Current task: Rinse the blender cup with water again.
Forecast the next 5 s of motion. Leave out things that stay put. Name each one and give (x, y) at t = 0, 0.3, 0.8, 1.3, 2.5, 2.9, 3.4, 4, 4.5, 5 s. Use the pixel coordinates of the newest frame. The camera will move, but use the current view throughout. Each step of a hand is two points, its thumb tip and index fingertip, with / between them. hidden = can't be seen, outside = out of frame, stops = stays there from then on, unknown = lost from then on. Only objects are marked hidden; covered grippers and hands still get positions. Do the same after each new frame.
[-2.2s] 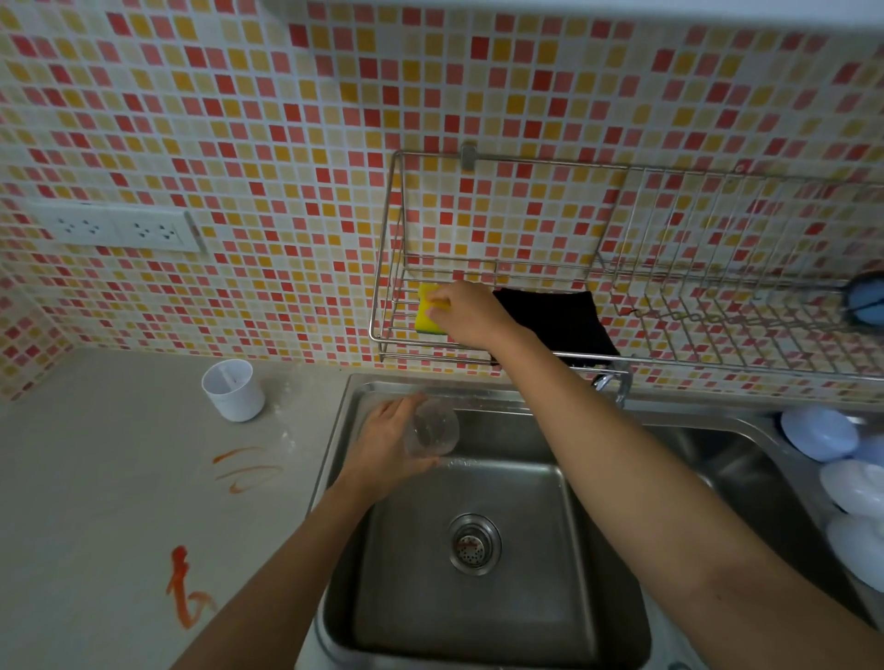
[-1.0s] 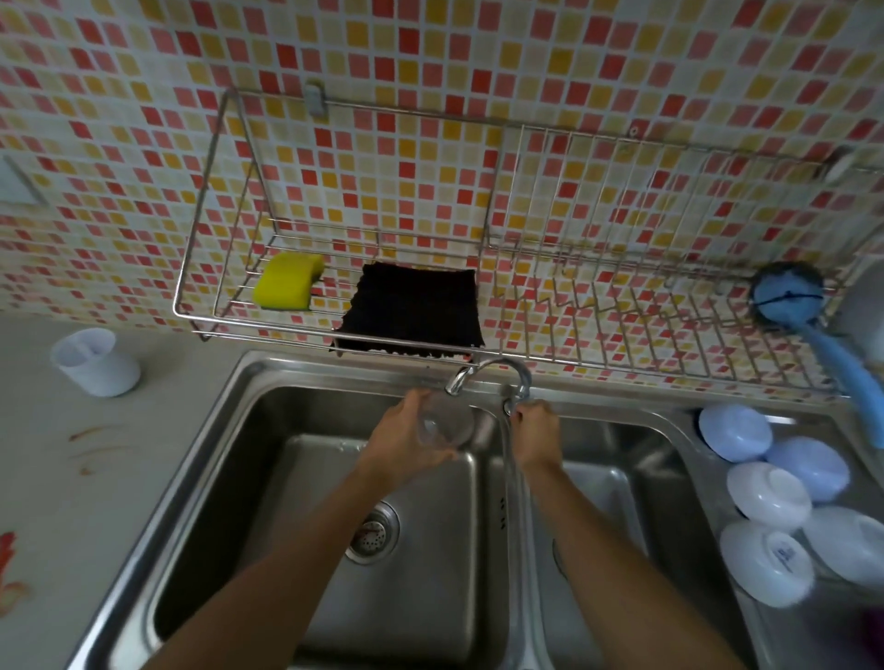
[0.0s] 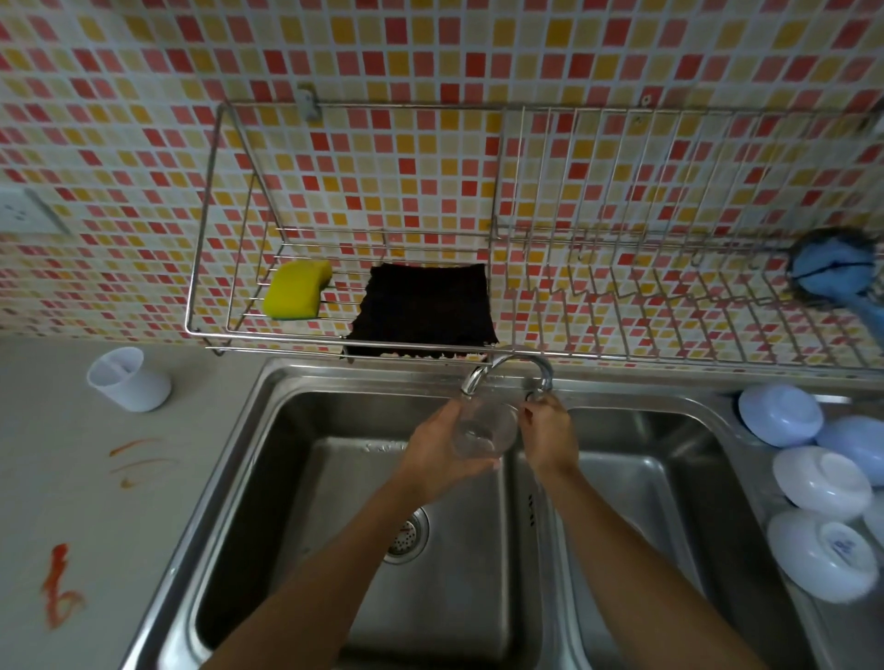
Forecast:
clear plastic blender cup: (485, 427) (470, 425) (463, 422) (477, 441) (466, 450) (459, 445) (456, 453) (458, 483) (433, 535) (412, 536)
left hand: (502, 466)/(480, 407) (493, 462)/(466, 393) (485, 457)/(460, 395) (498, 475)/(471, 422) (489, 483)/(458, 427) (484, 476)/(454, 426) (477, 484)/(451, 431) (476, 519)/(452, 463) (423, 559)/(422, 501) (398, 550)/(415, 503)
right hand: (523, 412)/(523, 412) (526, 412)/(525, 414) (527, 412)/(526, 414) (525, 413)/(526, 413) (517, 558)/(536, 520) (514, 580)/(534, 529) (514, 578)/(542, 525) stops

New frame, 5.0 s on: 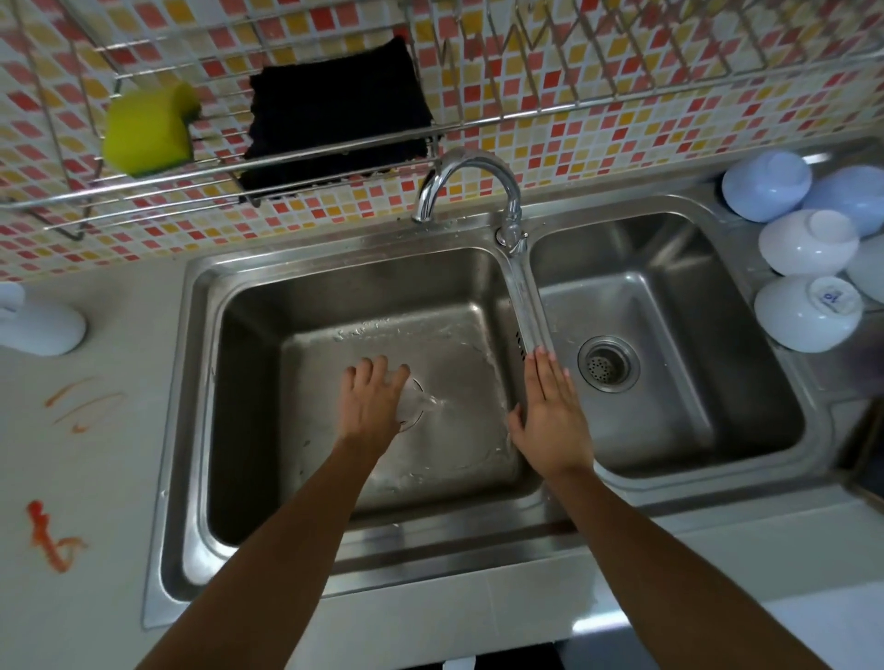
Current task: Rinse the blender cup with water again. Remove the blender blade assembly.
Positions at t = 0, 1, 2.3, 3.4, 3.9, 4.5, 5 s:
clear plastic blender cup: (405, 401) (392, 408) outside outside outside outside outside
left hand: (394, 417)/(400, 369) (384, 457)/(400, 408) outside outside outside outside outside
right hand: (519, 408)/(536, 355) (518, 405)/(536, 356) (138, 502)/(163, 453) (121, 506)/(115, 463) (108, 506)/(113, 465) (72, 410)/(78, 397) outside/(14, 291)

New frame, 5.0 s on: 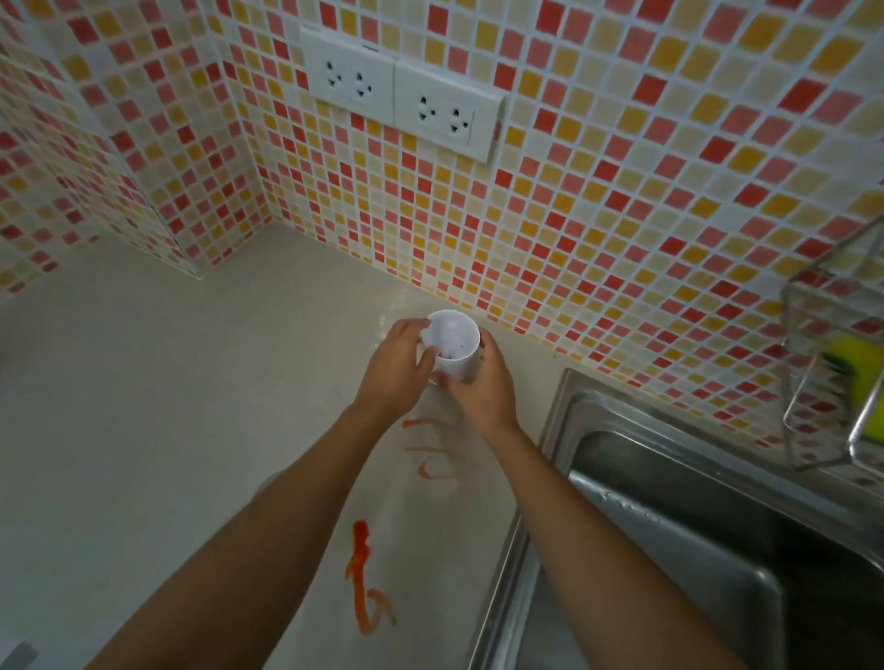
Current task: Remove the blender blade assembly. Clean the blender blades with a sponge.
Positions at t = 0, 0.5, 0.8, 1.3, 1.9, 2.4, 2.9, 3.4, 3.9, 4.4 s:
yellow sponge: (859, 384) (859, 384) (859, 384) (859, 384) (859, 384) (859, 384) (859, 384) (859, 384) outside outside
small white blender blade assembly: hidden hidden hidden (447, 351) (435, 318) (574, 500) (798, 638) outside (883, 633) outside
left hand: (435, 344)/(429, 322) (460, 330)/(453, 315) (463, 326)/(455, 312) (457, 323)/(452, 314) (427, 309)/(426, 300) (556, 467)/(553, 466) (771, 603)/(768, 600) outside/(883, 625) (865, 618)/(827, 602) outside
right hand: (427, 364)/(467, 327) (423, 359)/(466, 325) (421, 356)/(469, 324) (416, 361)/(468, 327) (437, 401)/(504, 333) (586, 550)/(622, 501) outside outside outside outside

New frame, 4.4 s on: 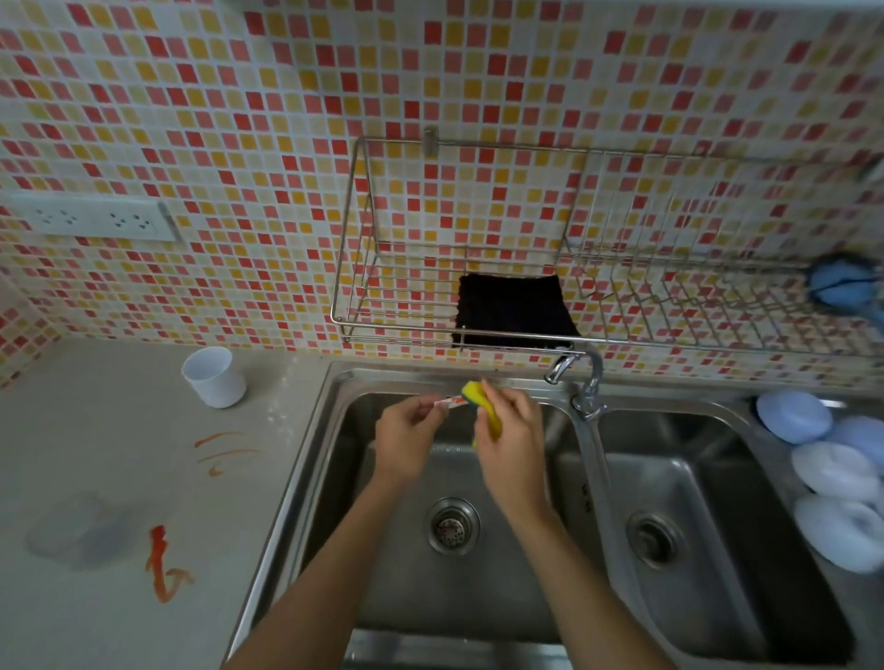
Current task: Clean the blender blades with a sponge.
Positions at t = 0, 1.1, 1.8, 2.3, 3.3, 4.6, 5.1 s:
yellow sponge: (482, 407) (487, 424) (506, 427) (502, 420) (524, 423) (539, 433) (544, 432)
small white blender blade assembly: (450, 402) (452, 418) (480, 414) (475, 415) (496, 415) (519, 421) (530, 417)
left hand: (445, 405)/(447, 403) (444, 428)/(447, 414) (474, 424)/(476, 410) (480, 420)/(478, 412) (492, 422)/(492, 411) (511, 432)/(522, 414) (515, 421)/(523, 416)
right hand: (482, 413)/(487, 379) (475, 433)/(474, 405) (496, 427)/(499, 406) (497, 428)/(490, 405) (511, 412)/(522, 396) (532, 411)/(553, 406) (537, 412)/(559, 403)

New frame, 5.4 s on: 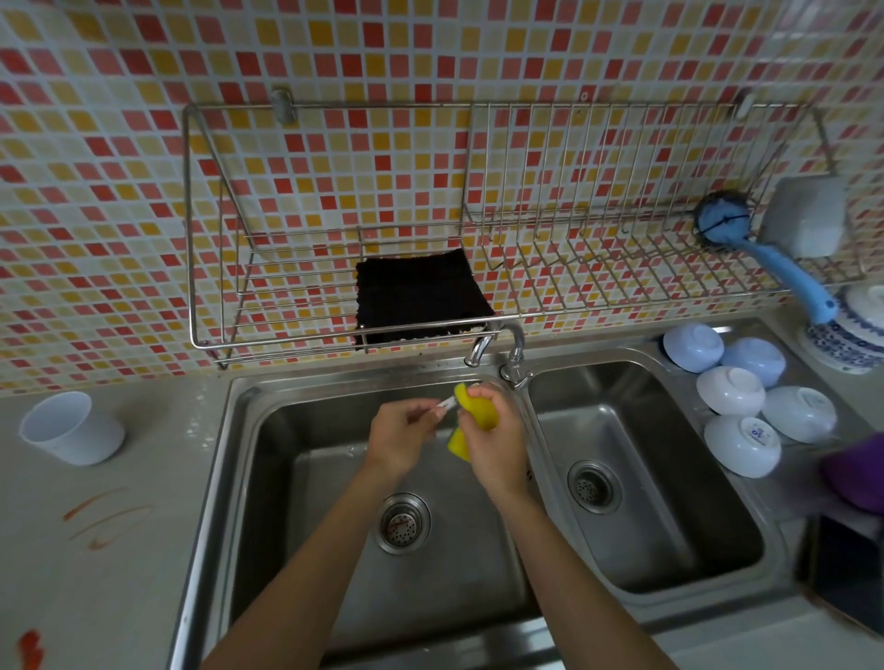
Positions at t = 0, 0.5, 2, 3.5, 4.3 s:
yellow sponge: (471, 417) (456, 410) (450, 414) (452, 408) (443, 412)
small white blender blade assembly: (446, 405) (433, 404) hidden (422, 399) (416, 401)
left hand: (443, 411)/(450, 410) (434, 407)/(440, 398) (430, 401)/(436, 403) (424, 403)/(418, 380) (416, 404)/(414, 384)
right hand: (460, 411)/(464, 392) (449, 413)/(444, 387) (442, 412)/(446, 394) stops

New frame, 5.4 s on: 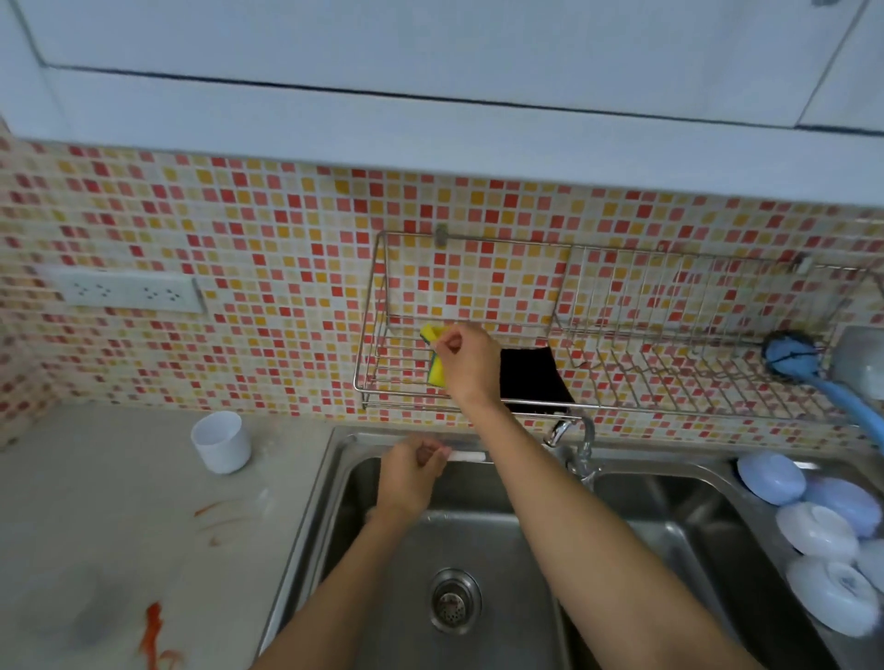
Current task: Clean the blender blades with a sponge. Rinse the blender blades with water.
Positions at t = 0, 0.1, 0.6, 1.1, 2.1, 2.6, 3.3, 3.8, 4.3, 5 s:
small white blender blade assembly: (464, 456) (463, 456) (477, 461) (537, 460) (561, 457) (559, 455) (575, 459) (538, 455) (566, 455) (539, 465)
left hand: (447, 449)/(445, 453) (447, 451)/(445, 454) (461, 455)/(462, 458) (515, 464)/(522, 462) (553, 464)/(547, 456) (547, 464)/(550, 451) (558, 451)/(558, 453) (517, 452)/(519, 451) (548, 459)/(549, 454) (520, 452)/(520, 458)
right hand: (437, 342)/(438, 345) (430, 348)/(427, 354) (429, 368)/(421, 359) (596, 462)/(594, 461) (587, 468)/(581, 466) (582, 471)/(573, 470) (582, 473)/(569, 472) (579, 469)/(571, 473) (582, 472)/(575, 474) (597, 464)/(591, 464)

